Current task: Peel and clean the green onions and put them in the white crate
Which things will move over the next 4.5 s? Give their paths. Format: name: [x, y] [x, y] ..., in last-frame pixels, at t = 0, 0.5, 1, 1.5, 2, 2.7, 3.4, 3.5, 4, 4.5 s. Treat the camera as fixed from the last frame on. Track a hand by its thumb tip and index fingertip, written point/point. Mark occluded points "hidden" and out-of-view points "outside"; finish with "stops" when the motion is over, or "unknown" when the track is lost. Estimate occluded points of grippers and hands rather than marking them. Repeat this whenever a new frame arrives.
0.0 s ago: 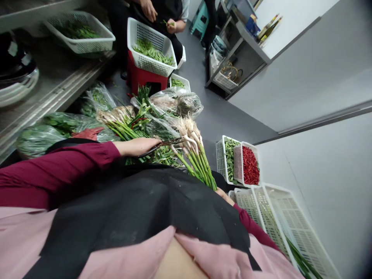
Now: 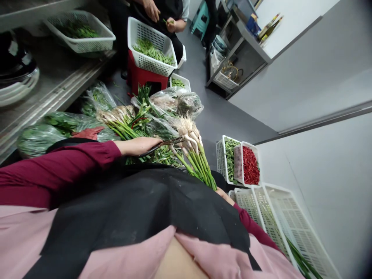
black scissors: [163, 143] [166, 144] [164, 150] [166, 148] [163, 148] [165, 150] [159, 151] [162, 150] [168, 147] [166, 149]
left hand: [158, 147]/[163, 145] [162, 149]/[166, 147] [163, 157]/[157, 160] [164, 156]/[166, 153] [165, 154]/[159, 158] [161, 153]/[159, 154] [161, 158]/[155, 161] [161, 157]/[158, 158] [165, 156]/[166, 154] [165, 156]/[162, 159]
right hand: [212, 200]/[208, 194] [206, 198]/[197, 189] unknown

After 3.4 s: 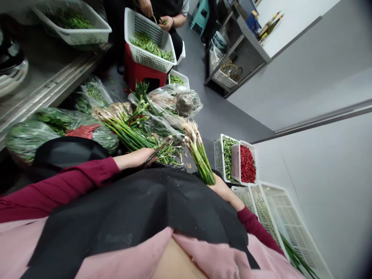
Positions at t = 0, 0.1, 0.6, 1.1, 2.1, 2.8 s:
bunch of green onions: [201, 157] [201, 158] [191, 160] [191, 159] [192, 160] [200, 162]
black scissors: [157, 151] [161, 150] [167, 147] [165, 149] [157, 146] [157, 151]
left hand: [159, 158]/[153, 161] [159, 157]/[156, 158] [164, 156]/[165, 154] [164, 156]/[160, 159] [161, 155]/[153, 161] [147, 160]/[149, 162]
right hand: [205, 187]/[203, 176] [205, 187]/[203, 176] [198, 187]/[196, 179] [196, 185]/[195, 179] [203, 184]/[203, 176] [209, 180]/[211, 172]

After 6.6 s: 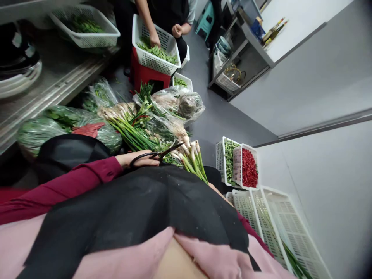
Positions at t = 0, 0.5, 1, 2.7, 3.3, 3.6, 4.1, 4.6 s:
black scissors: [162, 154] [148, 154] [158, 152] [162, 154] [163, 152] [164, 150] stops
left hand: [159, 164]/[153, 167] [154, 159]/[148, 163] [153, 160]/[154, 160] [152, 162]/[151, 163] [153, 158]/[151, 159] [155, 153]/[152, 156] [154, 151]/[152, 153] [158, 151]/[157, 154]

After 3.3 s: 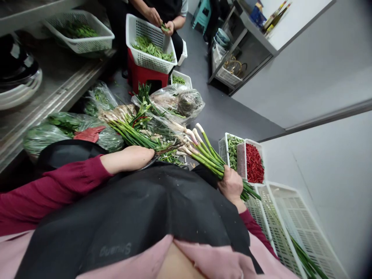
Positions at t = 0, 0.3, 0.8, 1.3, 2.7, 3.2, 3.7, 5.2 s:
bunch of green onions: [210, 158] [209, 159] [209, 159] [205, 161] [198, 163] [214, 152] [195, 123] [161, 116]
black scissors: [158, 153] [159, 150] [158, 149] [159, 149] [153, 152] [68, 125] hidden [69, 130]
left hand: [152, 159]/[150, 161] [154, 154]/[151, 157] [152, 152]/[151, 154] [157, 151]/[157, 154] [159, 158]/[152, 161] [99, 120]/[90, 131] [124, 113]/[127, 112] [159, 134]/[167, 133]
right hand: [224, 175]/[224, 166] [223, 177]/[222, 168] [224, 178]/[224, 168] [220, 180]/[220, 170] [212, 179]/[211, 171] [209, 171]/[212, 166] [187, 133]/[188, 130] [187, 131]/[189, 128]

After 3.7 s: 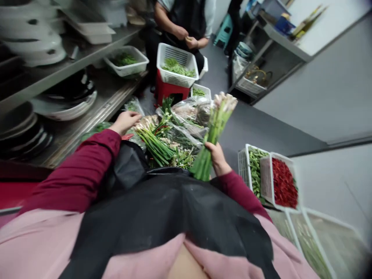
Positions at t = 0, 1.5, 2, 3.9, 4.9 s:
bunch of green onions: [213, 136] [181, 128] [187, 132] [166, 121] [173, 123]
left hand: [150, 124]/[153, 123] [178, 144]/[185, 144] [182, 150]/[185, 144] [166, 137]/[173, 133] [169, 144]/[172, 140]
right hand: [205, 144]/[206, 142] [205, 143]/[207, 140] [195, 141]/[197, 141] [206, 146]/[208, 142] [213, 139]/[213, 141]

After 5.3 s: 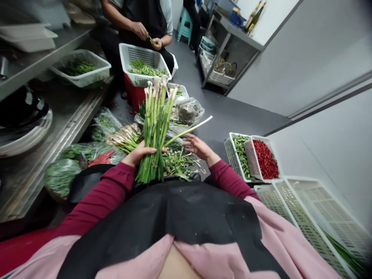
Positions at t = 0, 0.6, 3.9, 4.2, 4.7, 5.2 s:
bunch of green onions: [155, 133] [164, 137] [155, 136] [149, 127] [163, 133] [152, 132]
peeled green onion leaves: hidden hidden [239, 124] [214, 131] [194, 135] [215, 140]
left hand: [156, 151]/[163, 147] [165, 153]/[171, 144] [158, 153]/[159, 145] [155, 150]/[153, 143] [162, 154]/[162, 146] [156, 150]/[156, 143]
right hand: [189, 140]/[186, 141] [172, 136]/[173, 137] [240, 119]/[236, 119] [213, 135]/[215, 134] [182, 134]/[184, 139] [210, 132]/[212, 136]

